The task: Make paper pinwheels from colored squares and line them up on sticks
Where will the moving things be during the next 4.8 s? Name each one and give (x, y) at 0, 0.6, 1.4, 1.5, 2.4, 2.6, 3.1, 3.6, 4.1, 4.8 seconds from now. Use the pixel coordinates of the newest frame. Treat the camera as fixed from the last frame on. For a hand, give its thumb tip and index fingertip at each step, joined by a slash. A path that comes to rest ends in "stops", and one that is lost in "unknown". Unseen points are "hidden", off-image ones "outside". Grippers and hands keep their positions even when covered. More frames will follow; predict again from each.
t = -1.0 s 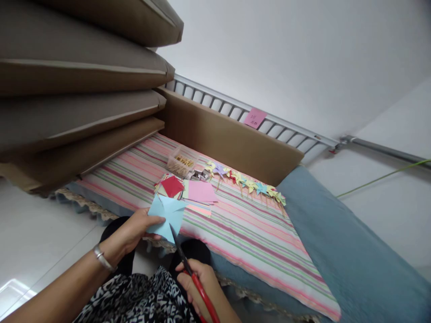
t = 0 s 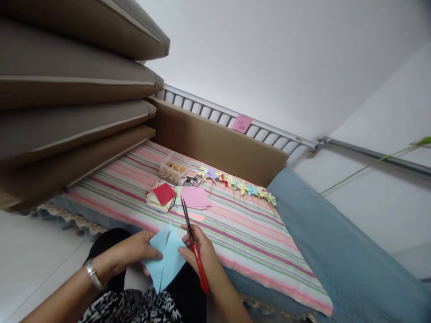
light blue paper square: (165, 256) (160, 233) (155, 233) (155, 234) (158, 234) (159, 235) (160, 253) (171, 249) (157, 230) (154, 234)
red-handled scissors: (194, 245) (186, 239) (186, 289) (186, 289) (189, 290) (187, 288) (217, 271) (201, 241) (189, 254) (188, 297)
left hand: (165, 255)/(168, 254) (164, 231)/(166, 230) (157, 233)/(159, 232) (158, 233)/(160, 233) (162, 234)/(164, 233) (163, 234)/(163, 234) (161, 250)/(164, 248) (163, 245)/(166, 250) (159, 231)/(161, 229) (152, 235)/(155, 233)
right hand: (182, 251)/(182, 228) (174, 241)/(178, 226) (175, 296)/(173, 294) (175, 297)/(173, 294) (176, 295)/(174, 294) (176, 298)/(175, 292) (203, 276)/(202, 255) (188, 244)/(191, 227) (175, 256)/(179, 240) (174, 306)/(171, 303)

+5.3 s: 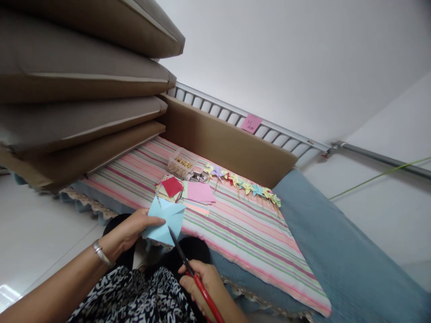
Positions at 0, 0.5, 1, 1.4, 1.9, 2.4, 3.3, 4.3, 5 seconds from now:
light blue paper square: (165, 221) (161, 217) (175, 249) (180, 229) (165, 221) (167, 225) (170, 226) (160, 211) (176, 220)
red-handled scissors: (193, 275) (196, 279) (201, 239) (205, 232) (198, 272) (199, 277) (200, 276) (208, 207) (205, 201)
left hand: (165, 221)/(169, 220) (163, 218)/(164, 218) (178, 247)/(181, 245) (182, 227)/(184, 227) (169, 221)/(168, 220) (171, 225)/(171, 222) (175, 227)/(174, 225) (162, 210)/(164, 210) (178, 220)/(179, 219)
right hand: (180, 278)/(178, 276) (192, 287)/(185, 276) (190, 245)/(191, 226) (193, 230)/(198, 218) (186, 278)/(183, 263) (185, 282)/(182, 274) (186, 283)/(185, 276) (209, 212)/(208, 202) (179, 214)/(178, 214)

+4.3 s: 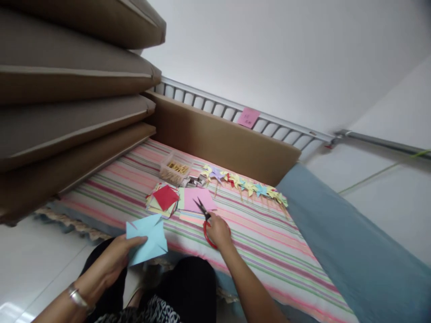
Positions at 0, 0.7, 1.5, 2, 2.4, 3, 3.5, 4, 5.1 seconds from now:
light blue paper square: (147, 238) (167, 251) (157, 259) (157, 252) (157, 249) (161, 256) (160, 257) (156, 258) (161, 262)
left hand: (149, 237)/(152, 235) (168, 252)/(172, 248) (161, 257)/(163, 249) (160, 252)/(161, 247) (161, 253)/(163, 245) (164, 262)/(163, 260) (162, 261)/(164, 257) (161, 262)/(163, 253) (163, 260)/(161, 260)
right hand: (209, 225)/(208, 212) (170, 243)/(170, 240) (166, 246)/(168, 238) (166, 285)/(149, 278) (159, 282)/(151, 281) (170, 264)/(167, 265) (171, 260)/(168, 262) (167, 262)/(169, 247) (172, 259)/(184, 232)

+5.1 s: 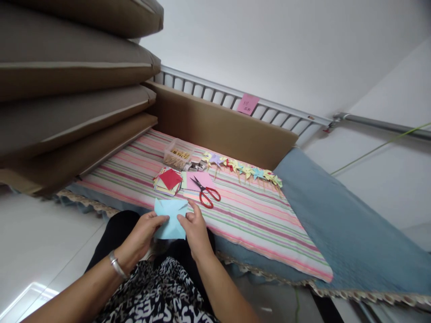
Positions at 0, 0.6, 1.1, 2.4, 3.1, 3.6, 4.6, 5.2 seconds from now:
light blue paper square: (171, 219) (168, 217) (173, 221) (172, 225) (175, 233) (177, 221) (169, 220) (171, 220)
left hand: (172, 216)/(171, 217) (169, 215)/(168, 217) (175, 222)/(176, 222) (175, 226)/(174, 226) (177, 232)/(177, 231) (178, 221)/(179, 221) (169, 217)/(168, 218) (172, 218)/(170, 220)
right hand: (180, 216)/(188, 200) (184, 231)/(174, 227) (179, 230)/(176, 231) (181, 224)/(183, 213) (177, 232)/(176, 210) (181, 217)/(188, 204) (184, 230)/(182, 215) (182, 236)/(175, 234)

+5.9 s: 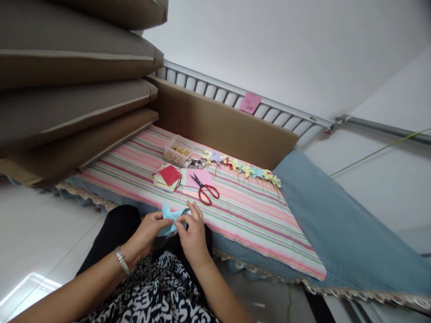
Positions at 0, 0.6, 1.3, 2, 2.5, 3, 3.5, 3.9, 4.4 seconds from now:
light blue paper square: (172, 220) (172, 222) (182, 227) (177, 223) (172, 221) stops
right hand: (178, 223)/(176, 223) (179, 225)/(178, 221) (185, 229)/(182, 210) (181, 221)/(184, 207) (190, 239)/(178, 225) (187, 238)/(180, 229) (190, 236)/(179, 231) (187, 238)/(177, 232) (182, 234)/(178, 232)

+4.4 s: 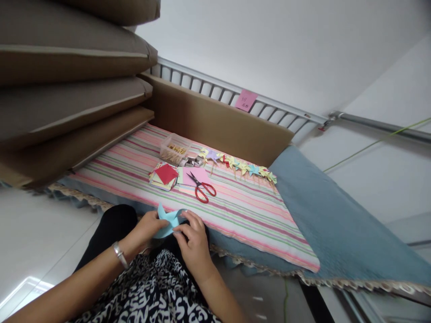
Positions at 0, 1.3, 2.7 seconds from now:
left hand: (171, 223)/(172, 222) (174, 228)/(176, 226) (174, 211)/(173, 212)
right hand: (178, 232)/(173, 230) (176, 230)/(175, 229) (173, 215)/(172, 215)

